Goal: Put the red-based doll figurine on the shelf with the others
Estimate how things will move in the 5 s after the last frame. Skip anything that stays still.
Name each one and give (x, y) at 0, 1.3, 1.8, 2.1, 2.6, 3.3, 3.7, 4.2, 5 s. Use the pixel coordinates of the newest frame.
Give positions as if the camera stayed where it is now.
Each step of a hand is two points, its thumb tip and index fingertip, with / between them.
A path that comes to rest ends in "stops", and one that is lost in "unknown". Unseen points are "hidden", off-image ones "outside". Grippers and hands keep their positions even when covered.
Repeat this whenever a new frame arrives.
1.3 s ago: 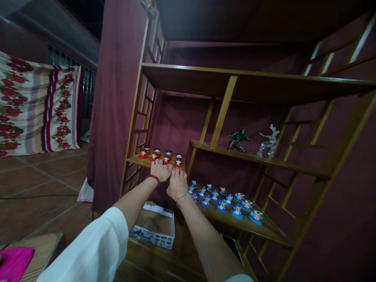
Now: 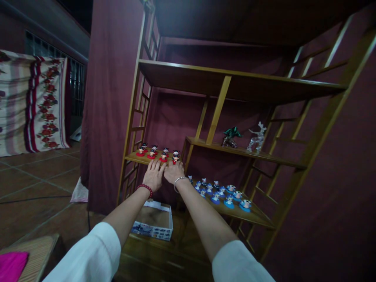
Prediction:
left hand: (161, 177)/(165, 164) (160, 177)/(165, 163) (160, 177)/(165, 163) (160, 178)/(166, 163) (160, 177)/(165, 163) (160, 178)/(166, 164) (160, 177)/(165, 164) (161, 176)/(165, 164) (156, 206)/(159, 191)
right hand: (167, 169)/(171, 164) (168, 167)/(167, 166) (167, 167)/(167, 167) (167, 166)/(167, 167) (167, 165)/(167, 166) (168, 166)/(167, 167) (168, 165)/(168, 166) (166, 177)/(169, 165) (161, 203)/(161, 190)

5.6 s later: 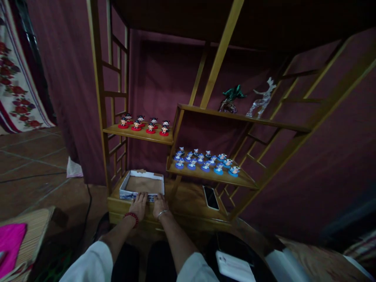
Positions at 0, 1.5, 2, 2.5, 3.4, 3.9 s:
round black stool: (238, 262) (238, 262) (238, 262) (238, 262) outside outside
right hand: (156, 207)/(154, 197) (156, 226)/(155, 218) (163, 227)/(159, 220) (233, 277)/(235, 258) outside outside

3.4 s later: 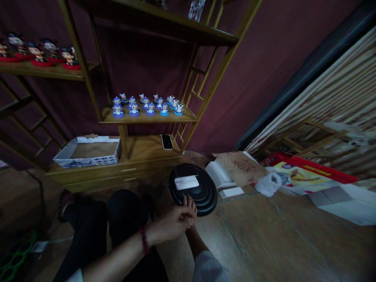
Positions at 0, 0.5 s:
round black stool: (193, 189) (192, 204)
left hand: (192, 222)/(199, 222) (170, 219)/(172, 218)
right hand: (184, 206)/(184, 196) (187, 232)/(187, 216)

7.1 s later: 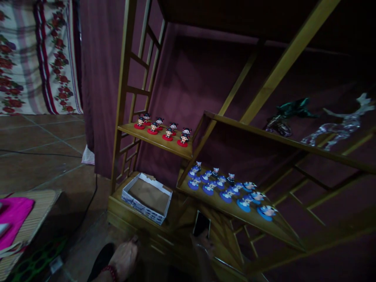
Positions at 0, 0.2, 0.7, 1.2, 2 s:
left hand: (132, 253)/(140, 248) (130, 253)/(138, 246) (135, 193)/(146, 189) (128, 126)/(135, 126) (128, 139)/(136, 128)
right hand: (193, 230)/(203, 228) (191, 232)/(204, 227) (183, 221)/(183, 217) (163, 177)/(159, 174) (170, 164)/(171, 146)

